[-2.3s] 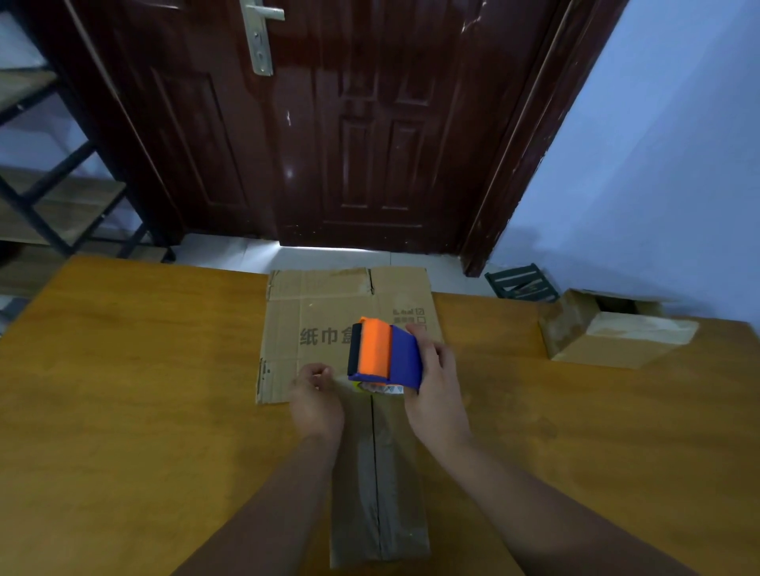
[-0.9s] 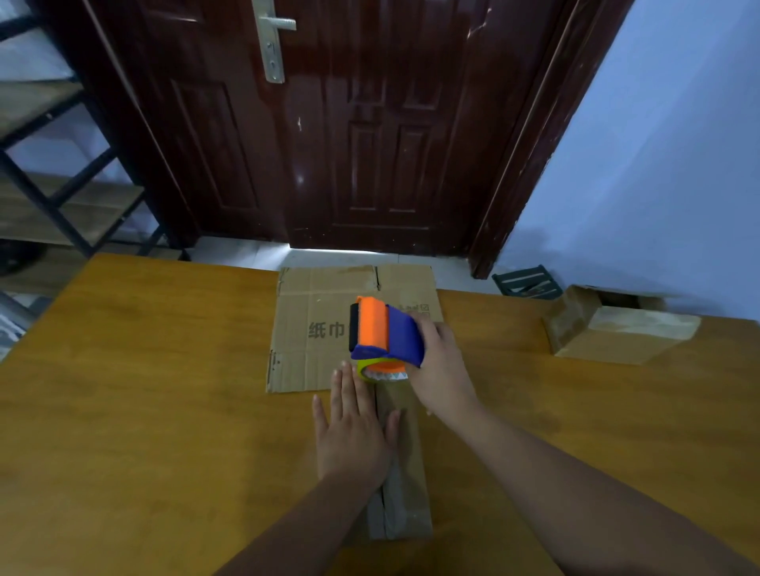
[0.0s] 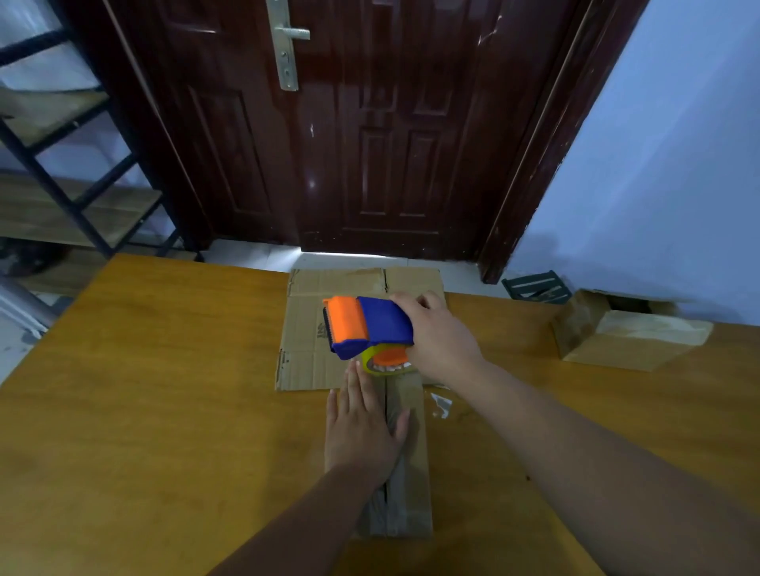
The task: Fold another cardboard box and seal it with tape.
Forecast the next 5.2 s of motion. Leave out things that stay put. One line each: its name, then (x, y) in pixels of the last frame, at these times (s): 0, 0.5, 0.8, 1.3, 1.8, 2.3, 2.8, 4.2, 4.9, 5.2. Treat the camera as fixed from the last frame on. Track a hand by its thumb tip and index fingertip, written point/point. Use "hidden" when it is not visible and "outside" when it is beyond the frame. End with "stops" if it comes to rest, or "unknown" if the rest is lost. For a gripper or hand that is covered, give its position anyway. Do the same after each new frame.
orange and blue tape dispenser: (372, 333) (398, 342) (428, 349) (440, 355) (436, 355) (452, 364) (472, 377) (465, 367) (472, 380) (476, 381)
left hand: (405, 404)/(357, 360) (407, 407)/(367, 362) (408, 409)/(369, 360) (410, 411)/(388, 360) (410, 410)/(387, 361) (412, 410)/(390, 362) (412, 412)/(394, 361) (417, 414)/(410, 367) stops
right hand: (404, 338)/(389, 289) (422, 348)/(418, 307) (459, 354)/(452, 314) (471, 370)/(467, 331) (471, 365)/(462, 326) (484, 376)/(475, 340) (477, 396)/(486, 362) (490, 378)/(489, 341) (478, 400)/(490, 366) (468, 404)/(494, 370)

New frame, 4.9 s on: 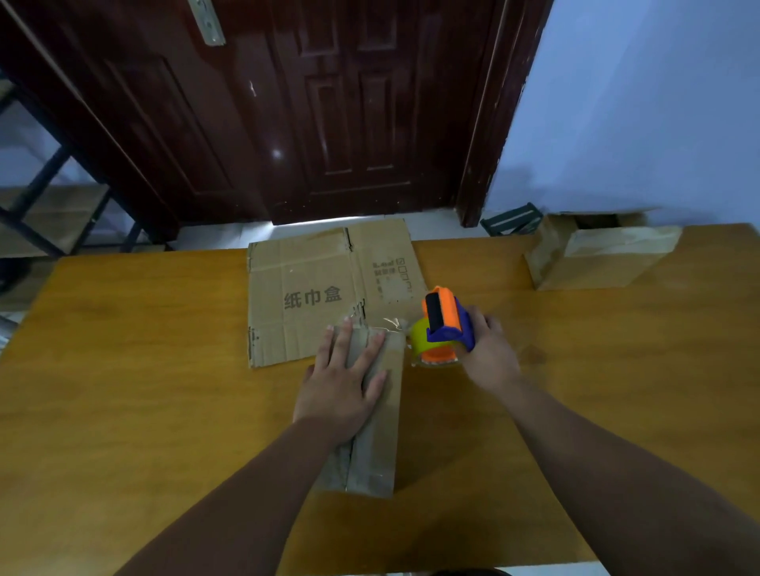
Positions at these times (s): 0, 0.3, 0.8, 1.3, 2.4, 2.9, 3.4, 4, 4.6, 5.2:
orange and blue tape dispenser: (443, 325) (447, 326) (440, 333) (404, 327) (426, 348) (410, 348) (403, 349) (405, 363) (457, 331) (413, 301)
narrow folded cardboard box: (361, 412) (360, 412) (364, 415) (328, 430) (329, 432) (322, 431) (320, 430) (321, 431) (325, 429) (344, 439)
left hand: (383, 369)/(377, 325) (383, 366)/(380, 323) (408, 375)/(382, 322) (365, 385)/(341, 335) (369, 389)/(344, 335) (374, 384)/(375, 336) (384, 379)/(370, 337) (389, 393)/(380, 384) (386, 402)/(381, 395) (338, 324)/(381, 376)
right hand: (451, 344)/(460, 308) (441, 350)/(464, 312) (453, 354)/(460, 326) (406, 354)/(414, 303) (453, 365)/(449, 327) (432, 352)/(406, 300) (392, 365)/(400, 312) (421, 367)/(428, 361) (417, 335)/(438, 306) (375, 290)/(387, 268)

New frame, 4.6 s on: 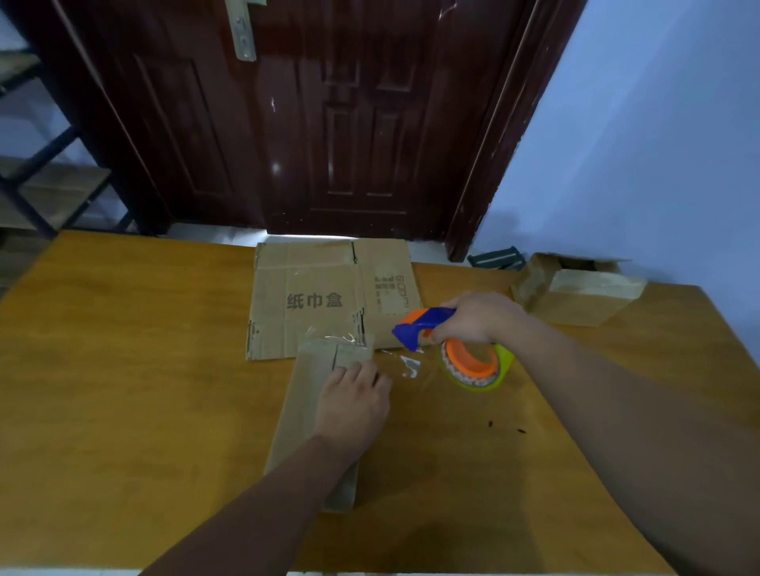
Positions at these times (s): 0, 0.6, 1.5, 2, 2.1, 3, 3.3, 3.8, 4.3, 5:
orange and blue tape dispenser: (455, 341) (424, 305) (381, 316) (378, 333) (386, 338) (435, 351) (451, 334) (453, 353) (458, 352) (434, 362)
narrow folded cardboard box: (321, 422) (339, 432) (325, 433) stops
left hand: (382, 400)/(379, 392) (350, 321)/(382, 374) (364, 351)/(367, 358) (358, 363)/(364, 361) (355, 367)/(361, 364) (361, 371)/(367, 370) (359, 371)/(366, 372) (360, 371)/(365, 372) (364, 373)/(370, 375) (364, 363)/(370, 373)
right hand: (420, 339)/(438, 317) (393, 290)/(402, 274) (368, 317)/(376, 271) (380, 365)/(377, 291) (398, 368)/(386, 314) (460, 353)/(439, 325) (465, 352)/(459, 318) (480, 355)/(460, 326) (483, 357)/(465, 324) (437, 383)/(449, 327)

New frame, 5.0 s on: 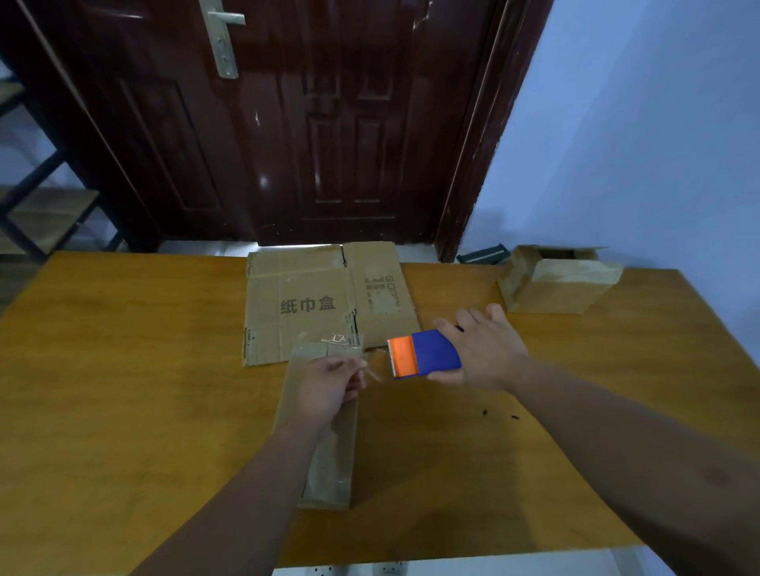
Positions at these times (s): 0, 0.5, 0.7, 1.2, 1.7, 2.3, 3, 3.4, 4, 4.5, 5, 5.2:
orange and blue tape dispenser: (425, 354) (420, 321) (413, 320) (392, 318) (388, 310) (425, 332) (446, 368) (444, 371) stops
narrow folded cardboard box: (318, 425) (318, 425) (318, 425) (315, 419) (313, 411) (314, 415) (303, 409) (304, 412) (338, 415) (336, 414) (362, 431) (360, 433)
left hand: (357, 359)/(364, 367) (349, 353)/(324, 326) (343, 350)/(343, 346) (355, 351)/(355, 347) (373, 374)/(363, 331) (361, 369)/(362, 340) (369, 371)/(365, 343) (341, 371)/(319, 344) (312, 357)/(295, 347) (303, 355)/(297, 341) (320, 369)/(321, 360) (317, 372)/(318, 358)
right hand: (429, 373)/(437, 320) (407, 342)/(412, 289) (399, 337)/(401, 287) (384, 349)/(374, 325) (381, 353)/(356, 315) (420, 364)/(405, 321) (442, 396)/(418, 358) (438, 400)/(412, 368) (355, 355)/(362, 336) (358, 352)/(359, 333) (374, 349)/(369, 346) (373, 351)/(362, 348)

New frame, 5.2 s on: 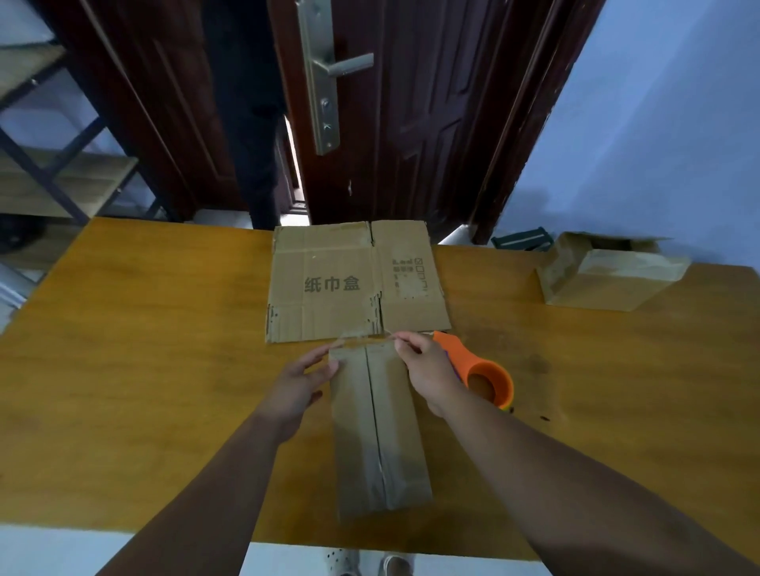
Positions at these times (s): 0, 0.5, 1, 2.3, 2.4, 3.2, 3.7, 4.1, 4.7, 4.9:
orange and blue tape dispenser: (476, 373) (476, 373) (476, 373) (476, 373) (476, 373) (476, 373) (481, 371) (459, 362) (463, 374) (457, 377)
narrow folded cardboard box: (378, 425) (378, 424) (379, 426) (377, 429) (380, 429) (386, 427) (385, 380) (371, 365) (379, 367) (379, 369)
left hand: (338, 358)/(340, 342) (343, 355)/(348, 340) (339, 363)/(346, 345) (352, 353)/(356, 335) (354, 352)/(353, 343) (371, 413)/(355, 357) (390, 442)/(381, 353) (365, 429)/(372, 345) (386, 422)/(381, 353) (386, 423)/(380, 352)
right hand: (397, 339)/(385, 335) (397, 337)/(380, 339) (398, 346)/(382, 333) (372, 347)/(371, 333) (370, 350)/(370, 342) (376, 373)/(402, 326) (442, 332)/(458, 318) (445, 378)/(485, 347) (433, 372)/(462, 342) (435, 380)/(457, 350)

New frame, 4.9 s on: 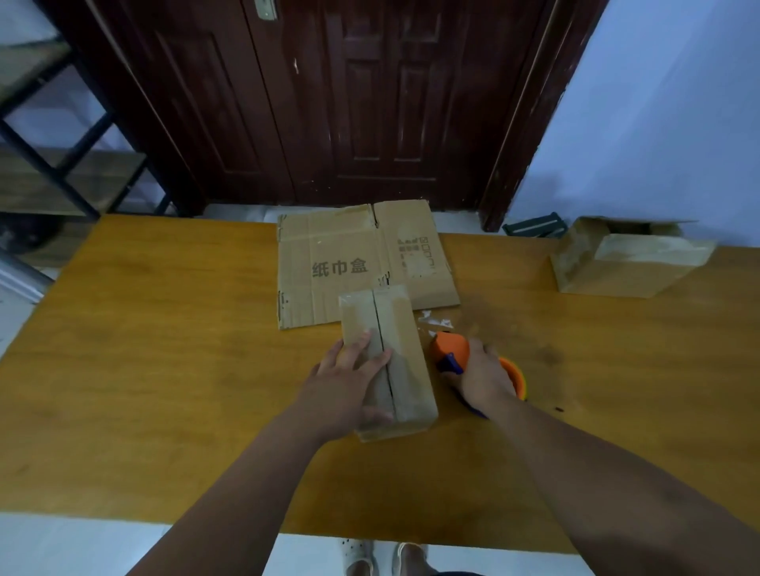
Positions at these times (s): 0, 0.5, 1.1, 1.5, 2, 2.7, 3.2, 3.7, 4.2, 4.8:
orange and blue tape dispenser: (468, 368) (482, 350) (474, 396) (470, 450) (471, 435) (484, 466) (481, 466) (477, 459) (472, 451) (466, 432)
narrow folded cardboard box: (387, 361) (369, 397) (394, 437) (423, 448) (391, 439) (398, 449) (391, 484) stops
left hand: (396, 415)/(388, 344) (392, 408)/(390, 355) (361, 405)/(371, 368) (378, 428)/(375, 372) (354, 418)/(364, 367) (382, 430)/(375, 385) (422, 443)/(402, 408) (402, 428)/(397, 415) (368, 423)/(367, 424) (377, 427)/(383, 425)
right hand: (445, 371)/(467, 340) (457, 348)/(486, 315) (438, 357)/(439, 326) (410, 415)/(405, 383) (411, 398)/(429, 388) (416, 439)/(419, 392) (417, 452)/(422, 409) (417, 464)/(430, 409) (422, 466)/(413, 378) (480, 449)/(430, 369)

